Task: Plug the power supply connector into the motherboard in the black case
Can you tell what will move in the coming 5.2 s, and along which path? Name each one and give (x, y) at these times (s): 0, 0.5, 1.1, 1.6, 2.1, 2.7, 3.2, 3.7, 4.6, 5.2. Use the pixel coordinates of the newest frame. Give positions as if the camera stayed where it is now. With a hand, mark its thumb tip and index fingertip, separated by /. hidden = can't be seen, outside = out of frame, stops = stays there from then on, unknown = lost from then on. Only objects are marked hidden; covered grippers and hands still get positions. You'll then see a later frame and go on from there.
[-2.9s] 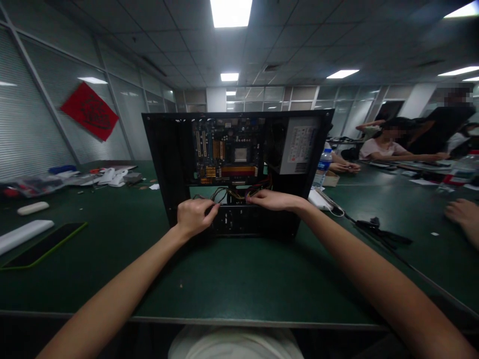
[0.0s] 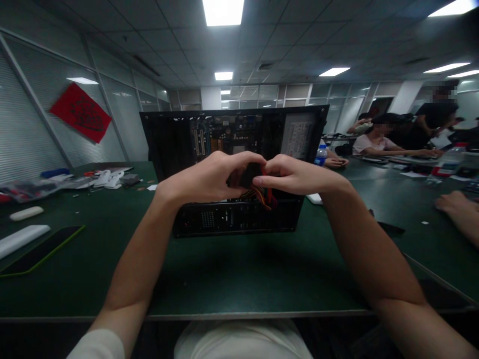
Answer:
black power connector with multicolored wires: (251, 175) (251, 173) (253, 166) (252, 165) (248, 172) (253, 167) (252, 170) (250, 171) (250, 164) (241, 165)
left hand: (245, 192)/(266, 167) (251, 187)/(263, 163) (247, 181)/(262, 156) (248, 180)/(261, 157) (245, 186)/(256, 162) (249, 185)/(256, 154) (252, 187)/(260, 160) (253, 189)/(257, 162) (248, 175)/(254, 154) (240, 176)/(245, 153)
right hand: (250, 186)/(269, 192) (247, 191)/(252, 193) (247, 181)/(252, 187) (243, 186)/(250, 185) (244, 192)/(249, 191) (246, 188)/(249, 185) (247, 191)/(248, 184) (247, 190)/(247, 185) (245, 180)/(246, 180) (251, 164)/(240, 157)

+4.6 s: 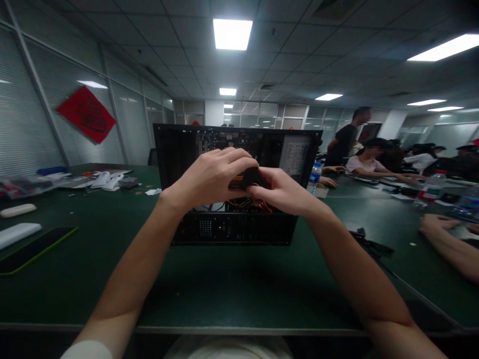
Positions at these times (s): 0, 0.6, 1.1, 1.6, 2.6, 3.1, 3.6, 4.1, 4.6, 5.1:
black power connector with multicolored wires: (251, 177) (242, 178) (241, 189) (237, 189) (240, 191) (236, 193) stops
left hand: (248, 188)/(255, 169) (241, 188)/(247, 168) (243, 201)/(247, 188) (238, 197)/(245, 184) (231, 189)/(232, 189) (229, 193)/(232, 194) stops
right hand: (245, 193)/(246, 192) (252, 178)/(242, 170) (244, 199)/(237, 198) (240, 196)/(233, 194) (246, 196)/(246, 194) (242, 201)/(243, 200) stops

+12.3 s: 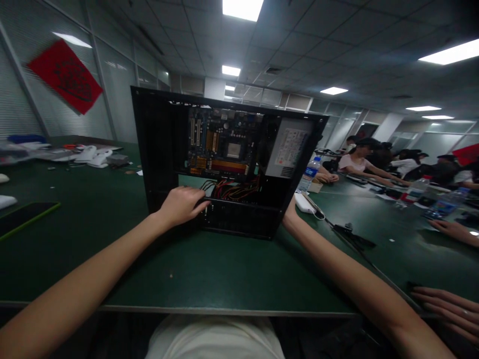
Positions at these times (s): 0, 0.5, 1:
black open computer case: (222, 168) (187, 167) (150, 161)
left hand: (207, 202)/(200, 202) (174, 190)/(170, 197) (137, 175)/(142, 175)

